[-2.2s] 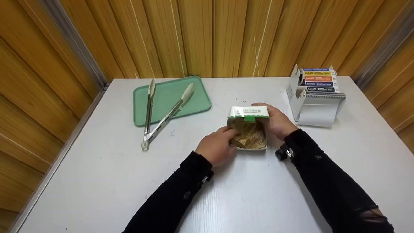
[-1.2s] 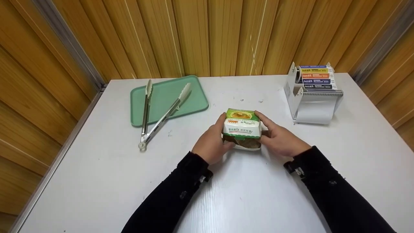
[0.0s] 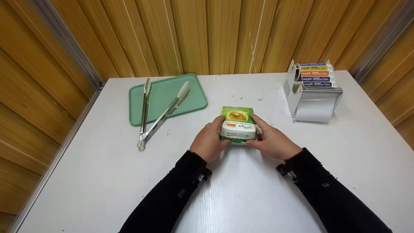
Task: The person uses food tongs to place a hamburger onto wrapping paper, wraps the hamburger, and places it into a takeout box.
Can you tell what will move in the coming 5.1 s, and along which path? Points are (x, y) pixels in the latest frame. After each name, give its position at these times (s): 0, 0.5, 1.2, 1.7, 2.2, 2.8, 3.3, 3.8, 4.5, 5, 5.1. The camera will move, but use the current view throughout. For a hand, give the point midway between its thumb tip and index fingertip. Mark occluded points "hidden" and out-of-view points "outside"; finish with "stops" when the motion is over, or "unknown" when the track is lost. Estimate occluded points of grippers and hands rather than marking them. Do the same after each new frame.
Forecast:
right hand: (252, 130) (251, 130) (248, 129) (247, 131) (245, 132) stops

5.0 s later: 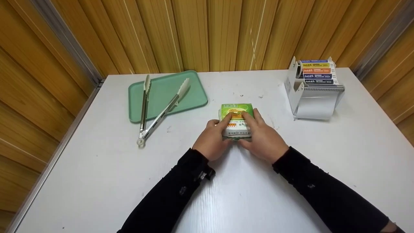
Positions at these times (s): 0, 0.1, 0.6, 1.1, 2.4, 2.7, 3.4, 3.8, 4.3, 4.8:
right hand: (245, 128) (244, 128) (244, 127) (245, 127) (247, 129) (247, 129) (247, 129) (247, 128) (248, 129) (253, 126)

